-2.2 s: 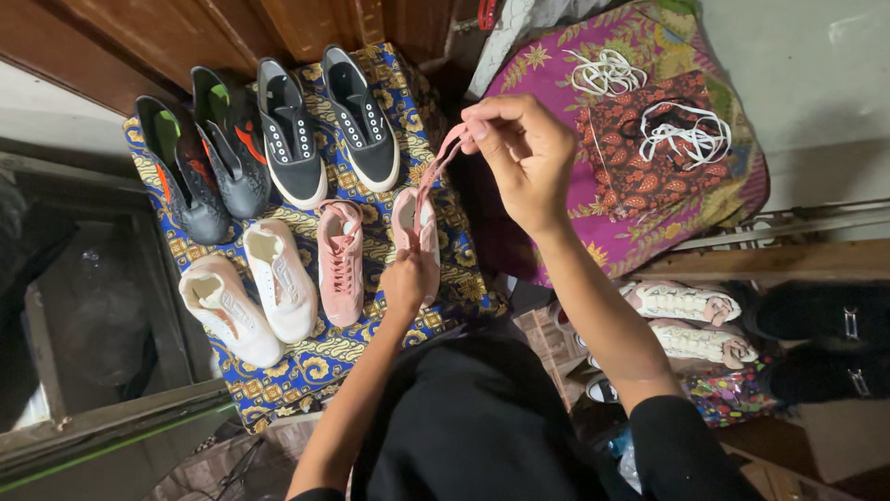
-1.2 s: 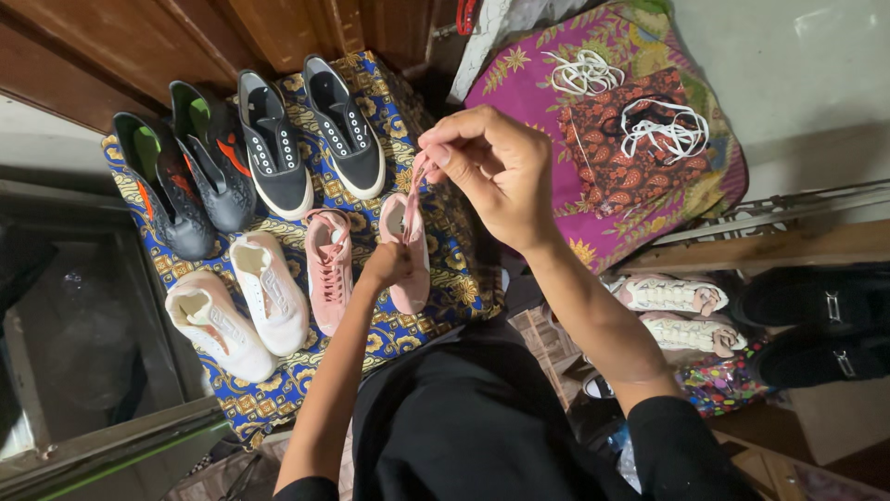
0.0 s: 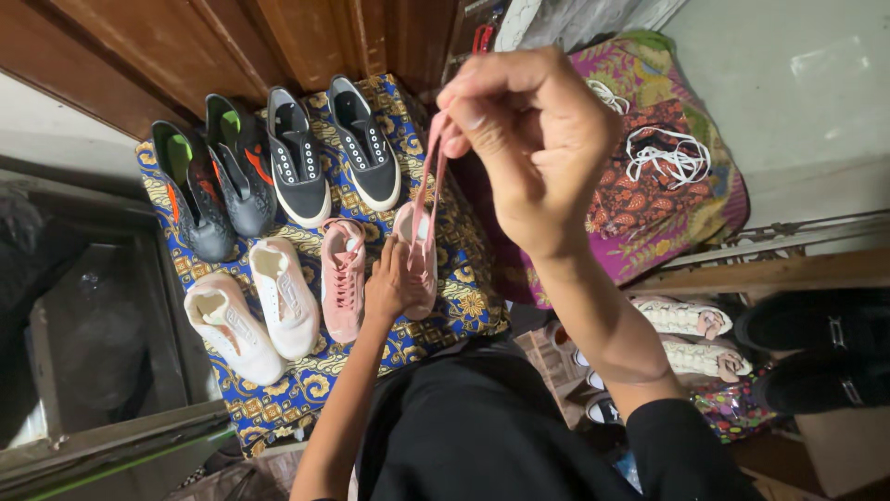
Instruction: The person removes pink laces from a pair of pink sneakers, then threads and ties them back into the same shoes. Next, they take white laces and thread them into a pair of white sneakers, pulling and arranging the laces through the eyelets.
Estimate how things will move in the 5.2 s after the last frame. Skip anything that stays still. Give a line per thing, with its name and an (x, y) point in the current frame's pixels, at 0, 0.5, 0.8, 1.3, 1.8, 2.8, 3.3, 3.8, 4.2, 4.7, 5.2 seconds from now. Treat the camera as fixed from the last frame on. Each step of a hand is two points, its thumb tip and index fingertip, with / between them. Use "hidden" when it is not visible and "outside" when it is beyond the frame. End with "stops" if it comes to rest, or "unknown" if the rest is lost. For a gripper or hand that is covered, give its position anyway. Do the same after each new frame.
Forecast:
pink shoelace: (428, 188) (430, 185) (431, 184) (406, 220) (408, 211) (409, 219) (389, 264) (403, 266) (407, 267) (402, 265) (413, 272)
left hand: (423, 294)/(405, 244) (421, 299)/(401, 248) (382, 238)/(371, 241) (440, 196)/(403, 194) (435, 200)/(404, 185) (411, 210)/(406, 198) (393, 220)/(389, 204) (274, 205)/(257, 156) (97, 294)/(107, 284) (112, 249)/(107, 245) (388, 280)/(386, 273)
right hand: (462, 89)/(475, 94) (456, 75)/(465, 83) (452, 100)/(455, 94) (416, 148)/(418, 143) (433, 162)/(437, 154) (434, 137)/(435, 118) (377, 184)/(370, 157) (497, 189)/(520, 165) (600, 300)/(606, 294) (697, 193)/(710, 190) (440, 264)/(440, 260)

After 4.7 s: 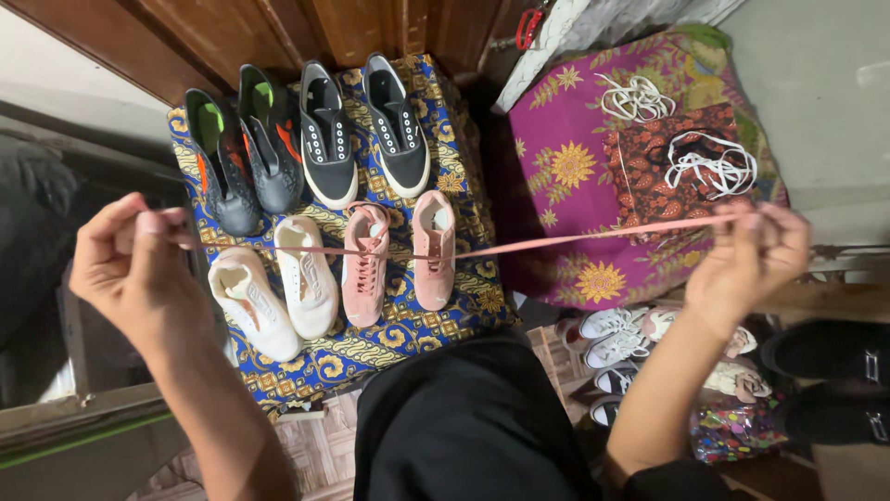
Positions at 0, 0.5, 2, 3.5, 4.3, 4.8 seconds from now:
pink sneaker: (434, 250) (434, 250) (433, 212) (438, 252) (437, 265) (438, 265)
left hand: (149, 212)/(143, 207) (408, 266)/(407, 259) (428, 245)/(421, 228) (432, 250)/(445, 237) (431, 264)/(442, 256) (442, 270)/(435, 256)
right hand: (748, 213)/(762, 212) (462, 256)/(462, 251) (443, 242)/(436, 225) (454, 253)/(448, 256) (448, 259)/(448, 249) (459, 257)/(455, 253)

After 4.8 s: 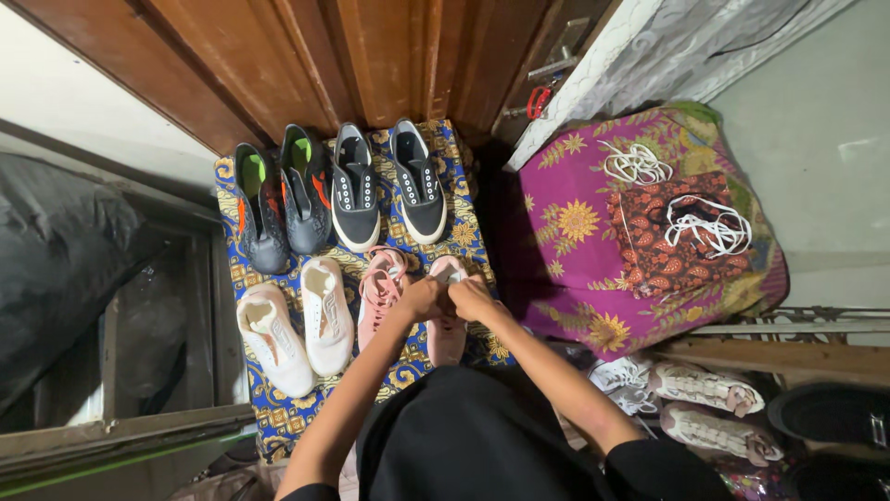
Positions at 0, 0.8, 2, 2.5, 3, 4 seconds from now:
pink sneaker: (446, 313) (447, 315) (438, 310) (429, 309) (433, 314) (455, 338)
pink shoelace: (446, 320) (448, 313) (449, 257) (443, 283) (435, 315) (455, 321)
left hand: (448, 318)/(442, 304) (441, 288)/(433, 284) (465, 342)/(417, 331) (460, 345)/(409, 331) (458, 348)/(413, 332) (445, 337)/(447, 310)
right hand: (465, 305)/(461, 302) (453, 294)/(451, 287) (452, 189)/(448, 193) unknown

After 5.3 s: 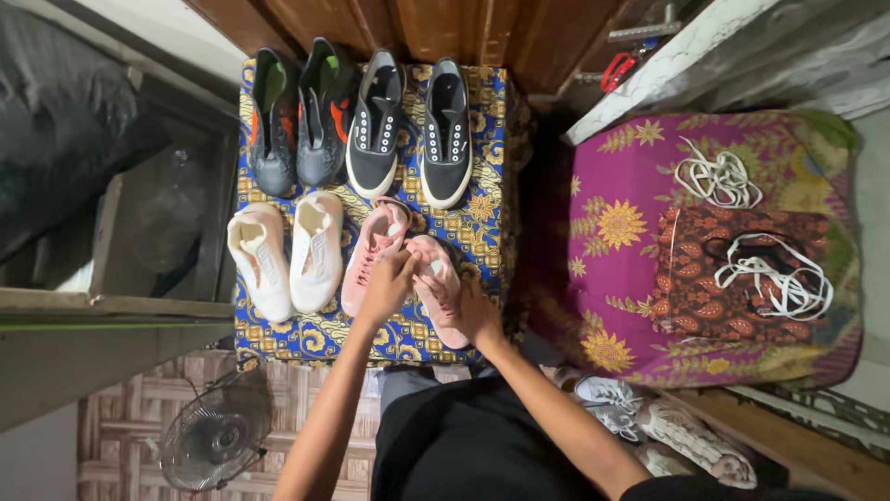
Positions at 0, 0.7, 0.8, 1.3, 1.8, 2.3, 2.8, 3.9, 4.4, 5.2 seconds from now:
pink sneaker: (438, 291) (424, 303) (431, 297) (425, 301) (420, 310) (420, 310) (420, 310) (432, 292) (430, 294) (424, 301)
pink shoelace: (431, 287) (434, 286) (437, 279) (457, 294) (433, 314) (417, 326) (390, 317) (442, 297) (444, 294) (439, 303)
left hand: (417, 261)/(415, 275) (414, 294)/(410, 261) (415, 293)/(414, 262) (415, 272)/(409, 244) (334, 275)/(340, 260) (261, 277)/(273, 264) (402, 343)/(407, 310) (432, 307)/(430, 293) (429, 314)/(430, 298) (421, 318)/(418, 304)
right hand: (442, 325)/(464, 287) (426, 265)/(429, 264) (452, 252)/(445, 260) (550, 266)/(542, 275) (564, 298)/(563, 284) (566, 322)/(560, 288) (405, 341)/(407, 313) (539, 292)/(535, 287) (561, 285)/(557, 280) (570, 280)/(567, 275)

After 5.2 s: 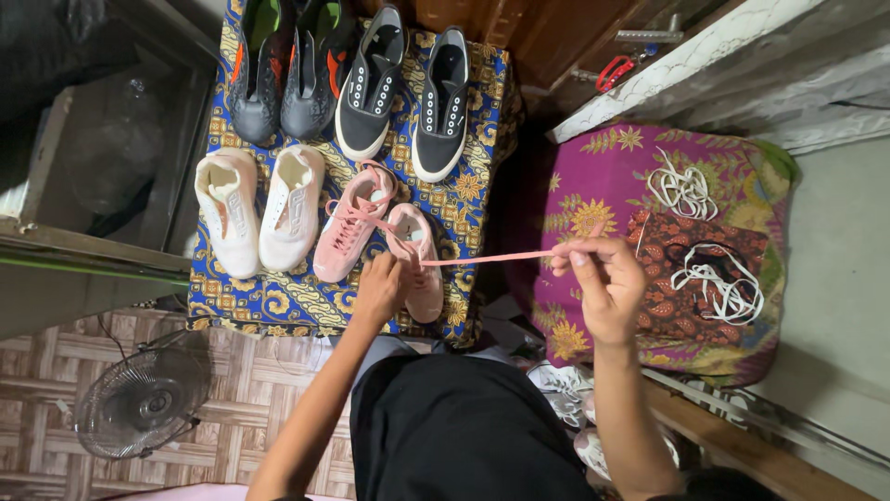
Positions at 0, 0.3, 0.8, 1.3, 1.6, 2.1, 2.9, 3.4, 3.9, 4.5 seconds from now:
pink sneaker: (416, 262) (415, 261) (415, 260) (421, 252) (418, 254) (418, 254) (401, 286) (350, 295) (354, 292) (388, 285)
pink shoelace: (434, 263) (431, 260) (443, 257) (455, 248) (459, 248) (419, 281) (332, 373) (250, 410) (257, 419) (337, 375)
left hand: (407, 280)/(406, 266) (406, 280)/(410, 264) (402, 253)/(409, 245) (405, 245)/(411, 234) (371, 236)/(373, 233) (358, 256)/(376, 244) (319, 330)/(345, 316) (232, 349)/(261, 329) (184, 320)/(192, 307) (255, 251)/(270, 235)
right hand: (578, 251)/(576, 246) (580, 251)/(578, 245) (591, 247)/(589, 243) (673, 226)/(699, 206) (665, 227)/(691, 201) (476, 278)/(488, 262) (376, 400)/(402, 398) (339, 421)/(350, 412) (452, 417)/(470, 419) (512, 322)/(527, 325)

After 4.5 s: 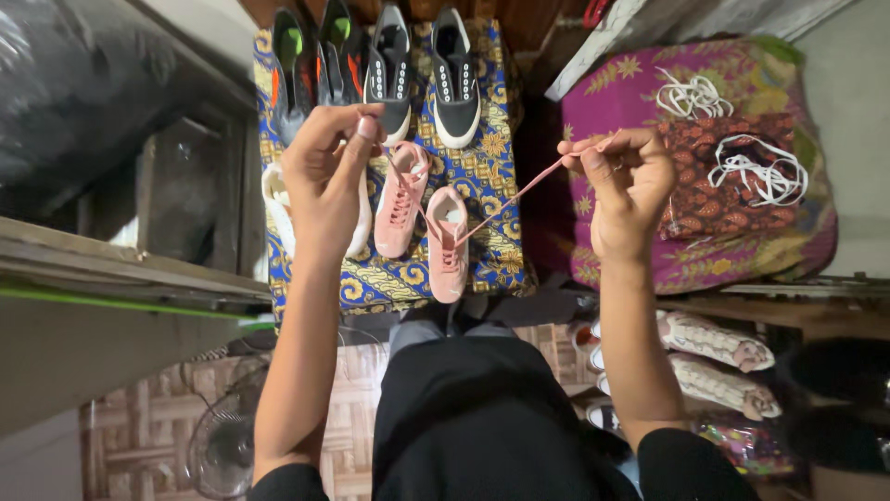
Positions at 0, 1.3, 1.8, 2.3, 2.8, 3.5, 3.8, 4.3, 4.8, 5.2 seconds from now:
pink shoelace: (453, 241) (412, 188) (396, 200) (429, 228) (480, 250) (437, 254) (430, 229) (424, 217) (440, 238) (444, 250)
left hand: (371, 130)/(379, 117) (404, 99)/(408, 92) (293, 93)/(299, 86) (408, 216)/(415, 198) (495, 241)/(502, 224) (407, 181)/(407, 153) (275, 110)/(274, 86) (239, 96)/(234, 84) (399, 241)/(403, 230) (423, 252)/(409, 226)
right hand: (589, 151)/(603, 151) (493, 214)/(489, 206) (458, 258)/(446, 253) (491, 173)/(476, 171) (492, 227)/(526, 197) (528, 200)/(529, 182) (648, 202)/(662, 182) (662, 175)/(653, 171) (507, 219)/(508, 216) (460, 245)/(462, 242)

